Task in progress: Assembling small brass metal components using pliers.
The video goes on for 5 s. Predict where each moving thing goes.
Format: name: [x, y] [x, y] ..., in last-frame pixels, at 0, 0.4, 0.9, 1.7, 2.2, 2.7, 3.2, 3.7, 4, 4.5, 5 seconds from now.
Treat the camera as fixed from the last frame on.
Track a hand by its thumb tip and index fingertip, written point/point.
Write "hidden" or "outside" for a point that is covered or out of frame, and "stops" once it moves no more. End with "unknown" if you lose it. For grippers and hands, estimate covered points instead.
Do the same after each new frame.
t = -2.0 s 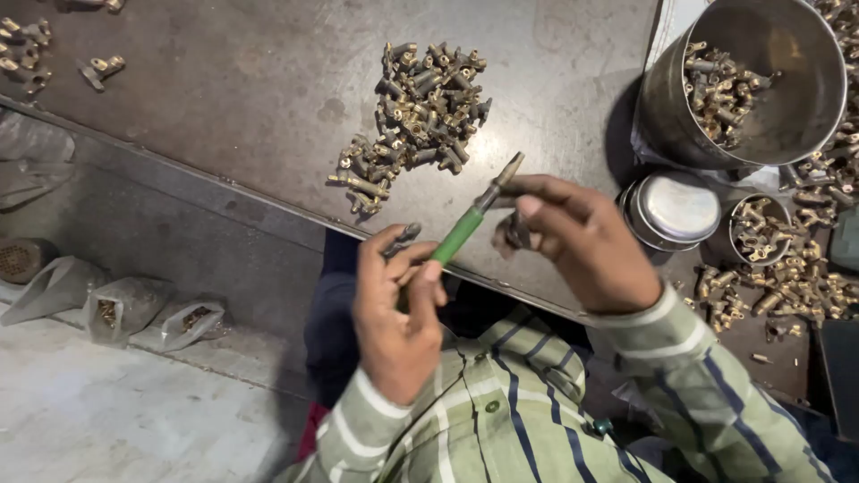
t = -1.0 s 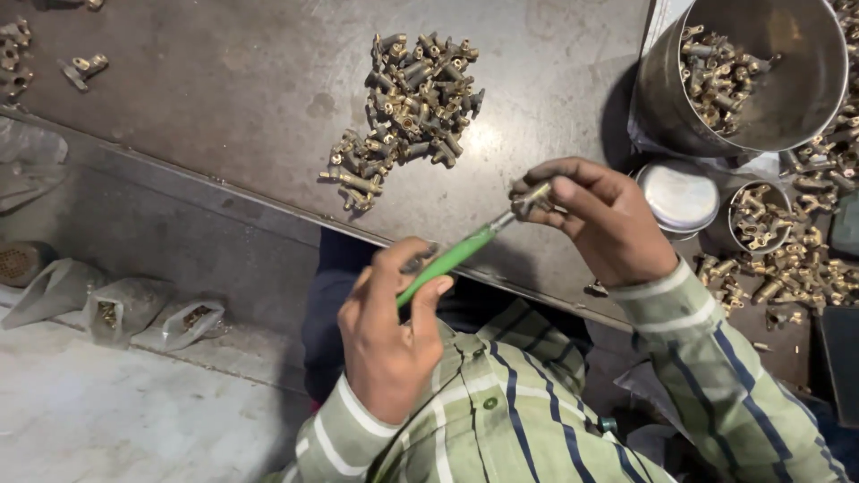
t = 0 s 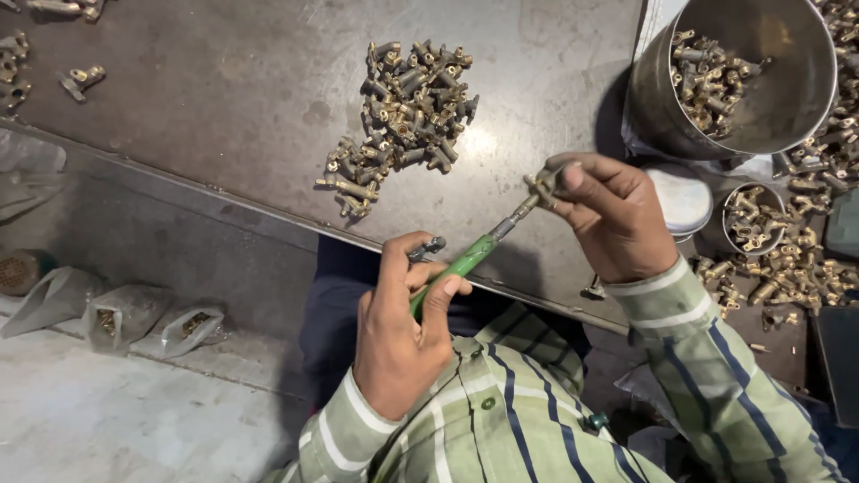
green-handled tool: [464, 263] [459, 252] [469, 278] [458, 273] [462, 269] [418, 258] [390, 250] [441, 246] [417, 264] [388, 296] [395, 286]
brass valve body: [546, 185] [529, 212] [573, 184] [532, 220] [529, 222] hidden hidden hidden hidden hidden hidden
brass valve body: hidden hidden hidden hidden hidden hidden [480, 143] [494, 194] [470, 203] [428, 242] [432, 235]
left hand: [450, 274]/[431, 240] [434, 277]/[442, 254] [443, 277]/[450, 248] [431, 283]/[418, 240] [439, 279]/[421, 229] [399, 276]/[374, 237] [377, 269]/[350, 234] [430, 267]/[418, 223] [405, 289]/[385, 241] [389, 307]/[362, 268] [391, 295]/[361, 258]
right hand: [576, 175]/[556, 164] [550, 193]/[529, 194] [603, 180]/[585, 161] [546, 229]/[538, 215] [542, 223]/[527, 210] [511, 147]/[512, 134] [489, 148]/[494, 139] [511, 199]/[512, 184] [488, 208]/[484, 192] [449, 251]/[441, 231] [446, 234]/[438, 197]

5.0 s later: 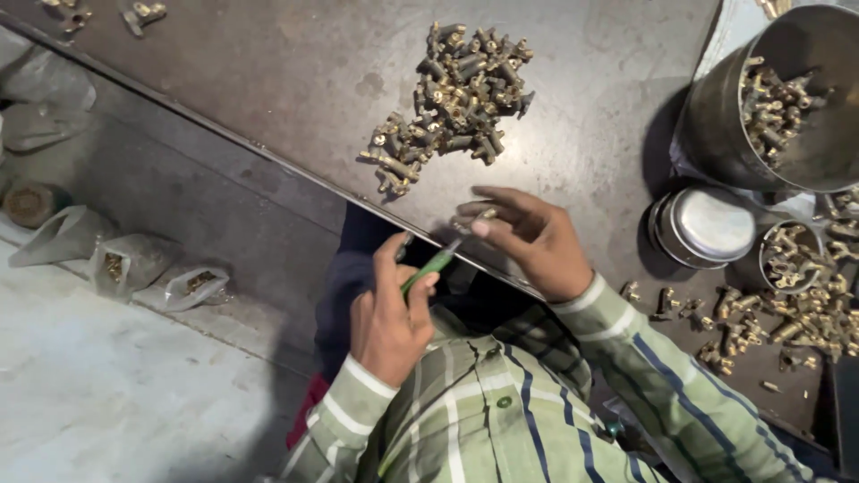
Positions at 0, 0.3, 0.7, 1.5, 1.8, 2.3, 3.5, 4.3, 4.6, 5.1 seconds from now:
green-handled tool: [432, 266] [491, 260] [598, 300] [630, 328] [614, 308] [500, 242] [513, 262] [519, 258] [522, 256] [520, 268]
brass valve body: [475, 220] [546, 254] hidden hidden hidden [601, 194] [575, 211] [609, 185] [607, 217] [656, 173]
left hand: [427, 274]/[402, 233] [482, 269]/[452, 218] [508, 285]/[486, 207] [524, 273]/[561, 209] [540, 285]/[511, 187] [472, 259]/[465, 233] [485, 275]/[482, 244] [503, 268]/[488, 232] [508, 268]/[502, 234] [497, 267]/[498, 234]
right hand: [491, 220]/[485, 184] [569, 213]/[545, 199] [580, 247]/[559, 223] [605, 267]/[569, 246] [606, 242]/[569, 223] [640, 173]/[608, 162] [600, 206]/[587, 198] [639, 181]/[625, 169] [675, 207]/[657, 214] [687, 182]/[674, 161]

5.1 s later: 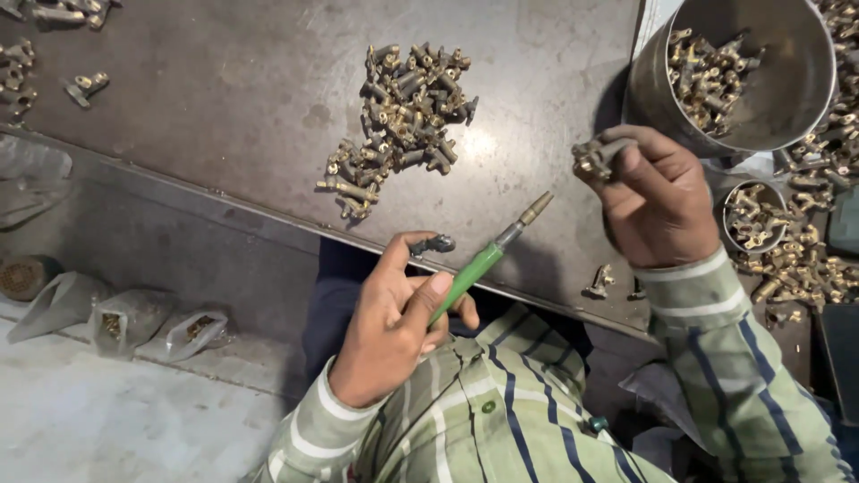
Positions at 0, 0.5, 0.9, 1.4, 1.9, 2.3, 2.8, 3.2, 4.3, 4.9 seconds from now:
green-handled tool: [471, 274] [464, 257] [461, 256] [435, 253] [401, 257] [421, 250] [436, 256] [396, 312] [574, 299] [579, 308]
brass valve body: [599, 158] [531, 208] [526, 215] [601, 137] [710, 22] stops
brass valve body: hidden hidden hidden hidden [445, 147] [506, 186] [481, 212] [447, 260] hidden hidden
left hand: [446, 277]/[448, 243] [446, 276]/[442, 240] [434, 278]/[431, 247] [424, 263]/[398, 223] [389, 270]/[359, 237] [413, 263]/[387, 225] [425, 280]/[414, 237] [392, 316]/[361, 288] [463, 289]/[453, 218] [467, 292]/[472, 223]
right hand: [620, 166]/[606, 147] [543, 219]/[528, 184] [542, 216]/[530, 203] [853, 49]/[813, 29] [446, 157]/[451, 136] [510, 198]/[510, 180] [491, 219]/[485, 204] [471, 247]/[464, 208] [544, 249]/[519, 229] [552, 259]/[518, 240]

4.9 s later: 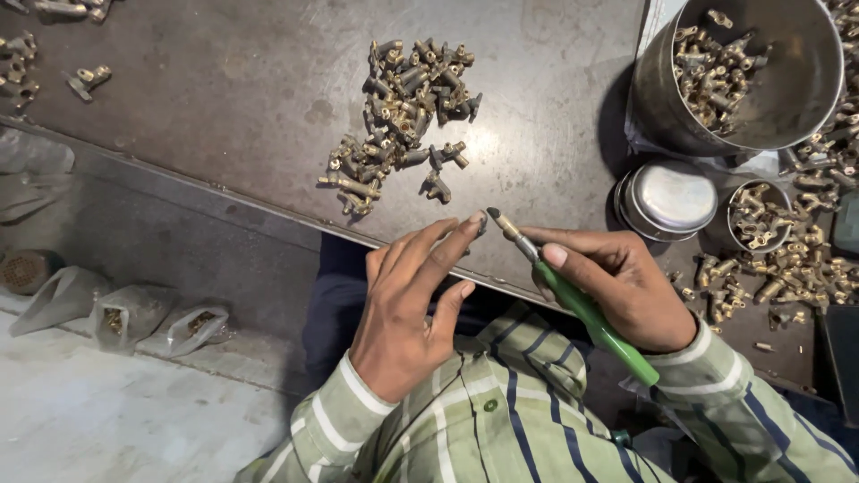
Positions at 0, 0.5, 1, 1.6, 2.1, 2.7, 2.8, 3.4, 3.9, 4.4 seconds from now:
green-handled tool: [580, 306] [578, 300] [501, 250] [466, 239] [456, 263] [472, 248] [457, 252] [460, 260] [462, 247] [446, 247]
brass valve body: hidden hidden hidden [524, 195] [529, 214] [527, 194] [517, 204] [549, 177] [523, 208] hidden
left hand: [467, 288]/[473, 219] [470, 290]/[475, 211] [487, 288]/[435, 199] [439, 265]/[442, 232] [427, 278]/[412, 234] [446, 267]/[428, 227] [453, 261]/[424, 217] [449, 272]/[434, 238] [426, 279]/[439, 248] [435, 259]/[407, 210]
right hand: [553, 257]/[519, 237] [551, 251]/[519, 225] [511, 207]/[490, 203] [554, 181]/[530, 166] [543, 212]/[528, 195] [543, 188]/[528, 179] [535, 197]/[522, 188] [566, 177]/[554, 175] [557, 183]/[527, 186] [719, 95]/[720, 76]

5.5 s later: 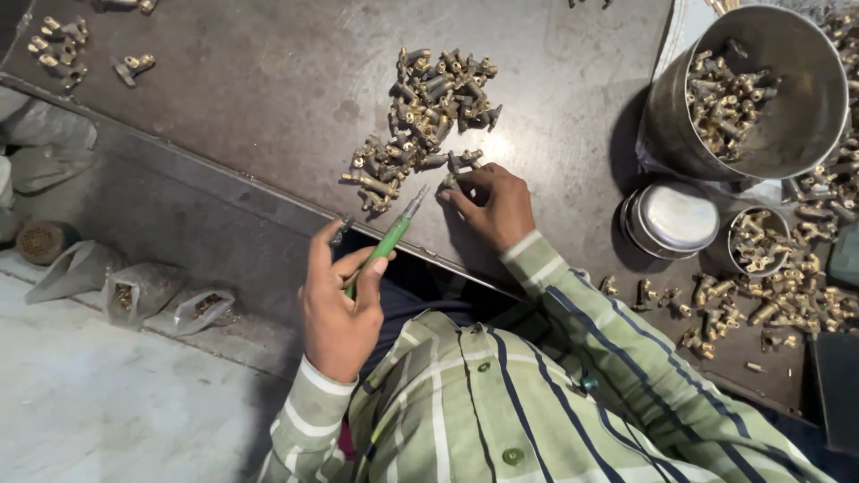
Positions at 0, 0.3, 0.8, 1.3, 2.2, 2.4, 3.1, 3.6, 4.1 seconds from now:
green-handled tool: [385, 246] [422, 248] [451, 249] [368, 290] [560, 265] [568, 281] [581, 294] [574, 283] [481, 216]
brass valve body: [450, 186] [481, 203] [487, 232] [401, 253] hidden hidden hidden hidden [540, 197]
small tapered brass spindle: hidden hidden hidden hidden [504, 181] [509, 196] [505, 207] [504, 204] [513, 134]
left hand: [377, 259]/[342, 219] [412, 261]/[393, 219] [405, 291]/[438, 226] [361, 305]/[338, 272] [479, 267]/[447, 188] [478, 264]/[467, 177] [469, 250]/[485, 181] [461, 250]/[487, 180] [476, 249]/[437, 192]
right hand: [447, 196]/[462, 183] [489, 212]/[486, 193] [493, 234]/[480, 218] [489, 193]/[463, 192] [538, 221]/[521, 199] [543, 235]/[524, 204] [551, 237]/[518, 217] [552, 229]/[515, 215] [506, 182]/[491, 180]

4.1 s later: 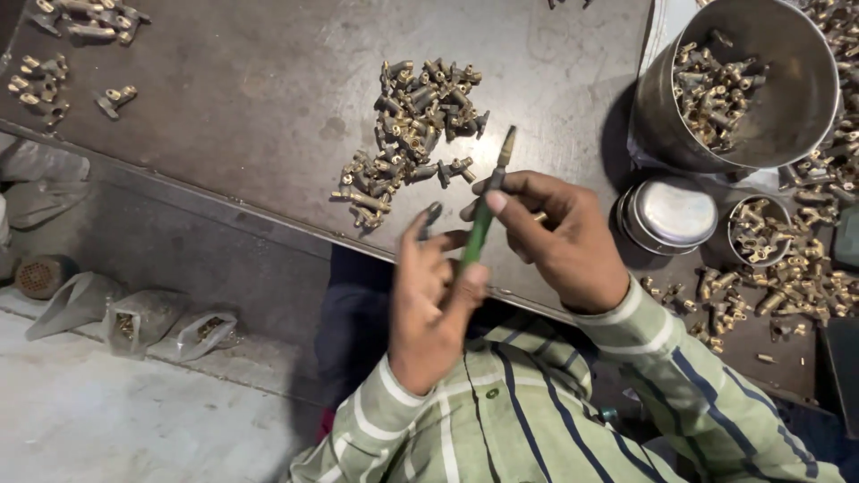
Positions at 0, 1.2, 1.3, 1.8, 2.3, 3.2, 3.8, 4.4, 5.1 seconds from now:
green-handled tool: [478, 235] [416, 228] [419, 230] [426, 230] [437, 237] [461, 252] [460, 247] [461, 245] [476, 251]
brass valve body: [537, 219] hidden hidden hidden hidden [547, 180] [522, 205] [513, 207] [527, 200]
small tapered brass spindle: [507, 146] [498, 144] [498, 144] [493, 167] [490, 192] [524, 198] hidden hidden hidden
left hand: [475, 270]/[432, 212] [397, 243]/[369, 209] [401, 244]/[372, 210] [406, 252]/[383, 212] [417, 256]/[403, 210] [450, 270]/[434, 239] [440, 265]/[435, 231] [441, 266]/[443, 232] [461, 265]/[443, 227]
right hand: [502, 200]/[487, 197] [596, 131]/[577, 130] [548, 137]/[543, 126] [509, 173]/[496, 162] [505, 195]/[492, 185] [574, 163]/[559, 161] [550, 193]/[533, 178] [533, 199]/[517, 199] [546, 200]/[531, 190]

